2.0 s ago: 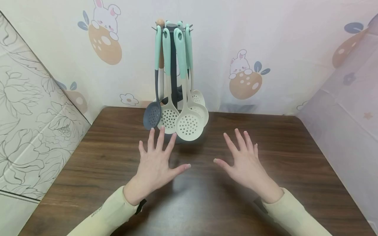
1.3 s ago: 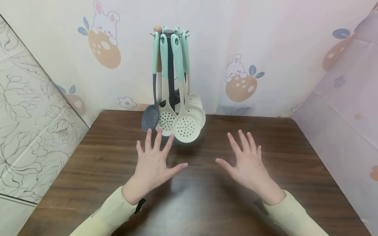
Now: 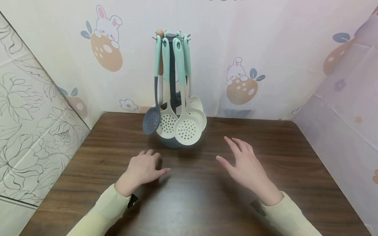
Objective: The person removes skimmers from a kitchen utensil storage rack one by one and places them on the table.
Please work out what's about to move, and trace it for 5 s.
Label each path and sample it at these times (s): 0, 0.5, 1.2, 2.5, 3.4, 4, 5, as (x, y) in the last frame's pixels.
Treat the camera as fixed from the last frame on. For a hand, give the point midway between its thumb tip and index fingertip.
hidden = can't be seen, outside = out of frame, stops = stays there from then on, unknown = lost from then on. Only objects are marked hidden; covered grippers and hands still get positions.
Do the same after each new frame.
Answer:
left hand: (169, 166) (163, 160) (162, 159) (162, 158) (164, 153) stops
right hand: (228, 148) (225, 148) (213, 135) (192, 100) (186, 94) (184, 92) (189, 95)

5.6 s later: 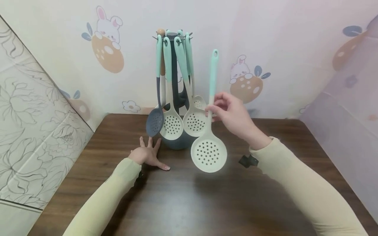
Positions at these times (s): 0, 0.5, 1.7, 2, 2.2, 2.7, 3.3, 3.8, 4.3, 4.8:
cream skimmer with mint handle: (209, 136) (229, 148) (221, 174) (218, 176) (217, 175) (215, 176) (217, 177) (220, 179) (216, 177) (214, 176)
right hand: (214, 106) (234, 120) (225, 151) (220, 154) stops

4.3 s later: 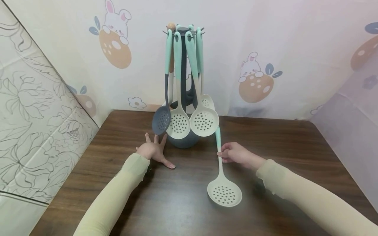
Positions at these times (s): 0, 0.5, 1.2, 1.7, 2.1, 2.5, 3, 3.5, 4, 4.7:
left hand: (175, 151) (175, 151) (175, 151) (169, 150) (160, 137) (157, 116) (169, 100) (176, 96) stops

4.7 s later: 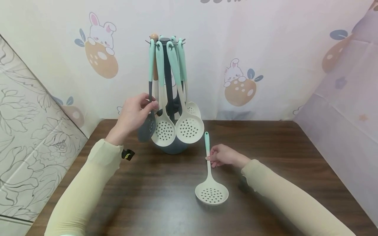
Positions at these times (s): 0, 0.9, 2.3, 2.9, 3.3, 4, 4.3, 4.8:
dark gray skimmer with mint handle: (150, 117) (146, 115) (139, 127) (137, 136) (133, 144) (132, 156) (133, 161) (137, 167)
left hand: (161, 103) (154, 100) (150, 112) (144, 123) (140, 131) (141, 144) (143, 150) (147, 154)

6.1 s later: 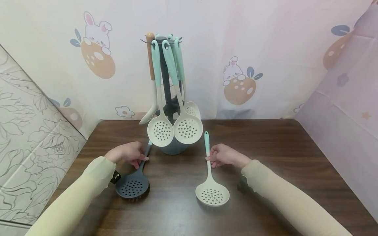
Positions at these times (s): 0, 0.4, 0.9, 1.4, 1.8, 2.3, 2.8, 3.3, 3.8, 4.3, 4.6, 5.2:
right hand: (214, 159) (214, 159) (214, 159) (214, 159) (215, 159) (219, 148) (216, 126) (206, 112) (192, 105) (185, 102) (185, 104) (185, 107)

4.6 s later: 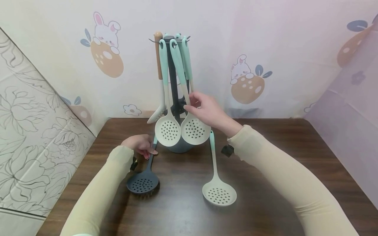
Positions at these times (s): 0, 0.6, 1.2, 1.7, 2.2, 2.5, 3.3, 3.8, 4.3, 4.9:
cream skimmer with mint handle: (191, 117) (192, 118) (194, 119) (200, 124) (218, 130) (228, 133) (244, 153) (244, 166) (246, 172) (248, 180)
right hand: (191, 103) (191, 106) (192, 107) (198, 112) (216, 118) (228, 121) (243, 140) (241, 152) (244, 158) (245, 166)

